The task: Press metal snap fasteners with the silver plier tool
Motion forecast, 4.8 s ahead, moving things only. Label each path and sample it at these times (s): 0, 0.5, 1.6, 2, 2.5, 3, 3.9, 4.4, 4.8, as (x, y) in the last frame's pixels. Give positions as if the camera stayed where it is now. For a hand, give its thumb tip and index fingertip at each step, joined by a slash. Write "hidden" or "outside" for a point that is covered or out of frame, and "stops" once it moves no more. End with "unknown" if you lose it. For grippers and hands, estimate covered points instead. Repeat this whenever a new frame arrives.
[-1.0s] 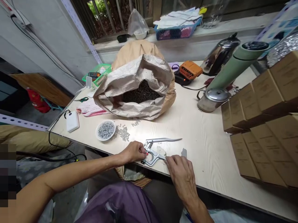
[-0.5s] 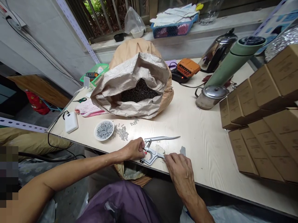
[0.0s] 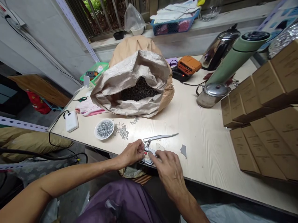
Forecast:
silver plier tool: (154, 149) (153, 150) (156, 152) (156, 156) (156, 154) (155, 152) stops
left hand: (142, 155)/(142, 151) (143, 155)/(142, 151) (149, 157)/(143, 158) (146, 156)/(141, 160) (147, 157)/(142, 160) (145, 156)/(142, 159) stops
right hand: (155, 159)/(150, 152) (152, 160)/(143, 152) (165, 160)/(160, 154) (165, 166)/(158, 156) (165, 164)/(159, 155) (165, 156)/(161, 148) (175, 141)/(168, 138) (175, 140)/(169, 139) (175, 137)/(169, 138)

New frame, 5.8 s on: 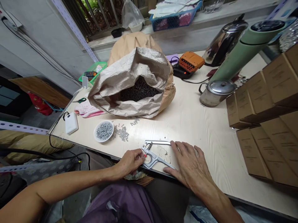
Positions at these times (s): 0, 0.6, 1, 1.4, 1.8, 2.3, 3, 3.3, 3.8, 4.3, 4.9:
silver plier tool: (156, 155) (166, 156) (165, 152) (165, 148) (141, 133) (134, 133) (146, 145) (151, 149) (147, 150) (147, 146) (141, 145)
left hand: (146, 158)/(142, 161) (162, 163)/(167, 146) (164, 154)/(160, 150) (164, 153)/(165, 144) (145, 139)/(146, 149) (131, 140)/(135, 148) (120, 138)/(124, 138) (99, 132)/(101, 133) (101, 133)/(106, 134) (96, 132)/(101, 132) (103, 130)/(107, 131)
right hand: (166, 161)/(170, 142) (168, 161)/(170, 148) (168, 152)/(170, 156) (167, 152)/(171, 149) (147, 142)/(160, 136) (153, 136)/(158, 141) unknown

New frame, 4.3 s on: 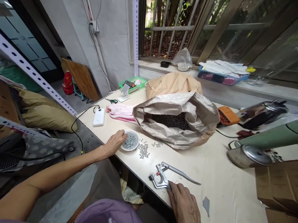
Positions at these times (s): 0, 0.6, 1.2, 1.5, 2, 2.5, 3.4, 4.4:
small metal snap fastener: hidden (138, 144) (131, 142) (132, 145) (132, 142) (132, 143) (129, 138) hidden
left hand: (122, 138)/(125, 140) (137, 143)/(136, 144) (131, 141)/(131, 143) (134, 147)/(132, 145) (133, 143)/(132, 143) (133, 143)/(132, 146) (132, 136)/(130, 136) (149, 191)/(157, 196)
right hand: (170, 188)/(169, 184) (141, 149)/(138, 141) (132, 141)/(130, 142) (133, 141)/(132, 144) (133, 142)/(133, 143) (134, 140)/(133, 140) (130, 142)/(127, 142) (189, 178)/(183, 177)

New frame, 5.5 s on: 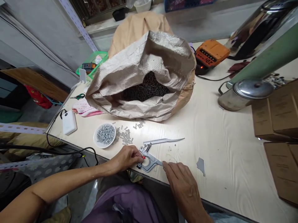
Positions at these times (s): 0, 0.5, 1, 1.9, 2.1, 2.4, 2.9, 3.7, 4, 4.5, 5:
silver plier tool: (155, 156) (155, 159) (155, 159) (155, 162) (158, 161) (164, 167) (163, 167) (133, 139) (152, 148) (153, 155) (154, 156)
left hand: (143, 159)/(140, 161) (140, 164)/(138, 166) (139, 165)/(138, 167) (140, 164)/(136, 168) (153, 171)/(153, 159) (163, 170)/(167, 156) (160, 168)/(161, 164) (110, 135)/(110, 137) (110, 131)/(110, 134) (142, 154)/(142, 156) (143, 157)/(140, 159)
right hand: (169, 170)/(162, 162) (169, 176)/(162, 167) (179, 155)/(170, 142) (168, 167)/(169, 152) (169, 168)/(168, 156) (169, 168)/(169, 156) (168, 170)/(168, 165) (146, 153)/(147, 148) (163, 166)/(163, 156) (165, 169)/(164, 162) (166, 168)/(165, 162)

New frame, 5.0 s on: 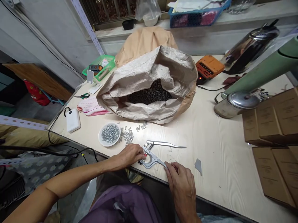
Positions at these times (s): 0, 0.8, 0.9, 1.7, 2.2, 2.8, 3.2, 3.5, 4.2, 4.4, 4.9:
left hand: (145, 156)/(142, 158) (144, 161)/(139, 164) (144, 161)/(139, 164) (142, 165)/(142, 168) (144, 179)/(147, 179) (142, 161)/(140, 163) stops
right hand: (167, 168)/(166, 162) (168, 168)/(165, 162) (167, 167)/(164, 162) (172, 144)/(168, 142) (173, 137)/(169, 140) (174, 141)/(168, 143) (175, 142)/(168, 144) (175, 142)/(169, 144) (166, 164)/(169, 144) (167, 165)/(170, 147) (166, 166)/(171, 146)

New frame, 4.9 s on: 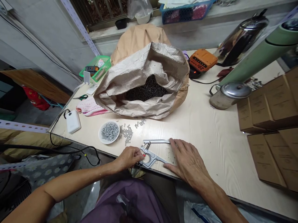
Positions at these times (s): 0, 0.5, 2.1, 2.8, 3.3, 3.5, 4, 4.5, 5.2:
silver plier tool: (156, 154) (163, 157) (145, 138) (160, 147) (172, 154) (162, 151) (159, 149) (161, 152) (162, 153)
small metal snap fastener: hidden hidden hidden hidden (117, 131) (140, 147) (153, 157) (150, 150) (149, 152)
left hand: (144, 157)/(140, 160) (161, 163)/(165, 147) (112, 130)/(112, 130) (113, 128)/(114, 130) (118, 131)/(118, 132) (140, 146)/(139, 144) (154, 157)/(153, 155) (149, 150)/(149, 152) (150, 155)/(148, 157)
right hand: (165, 159)/(169, 140) (168, 161)/(169, 151) (152, 148)/(152, 145) unknown

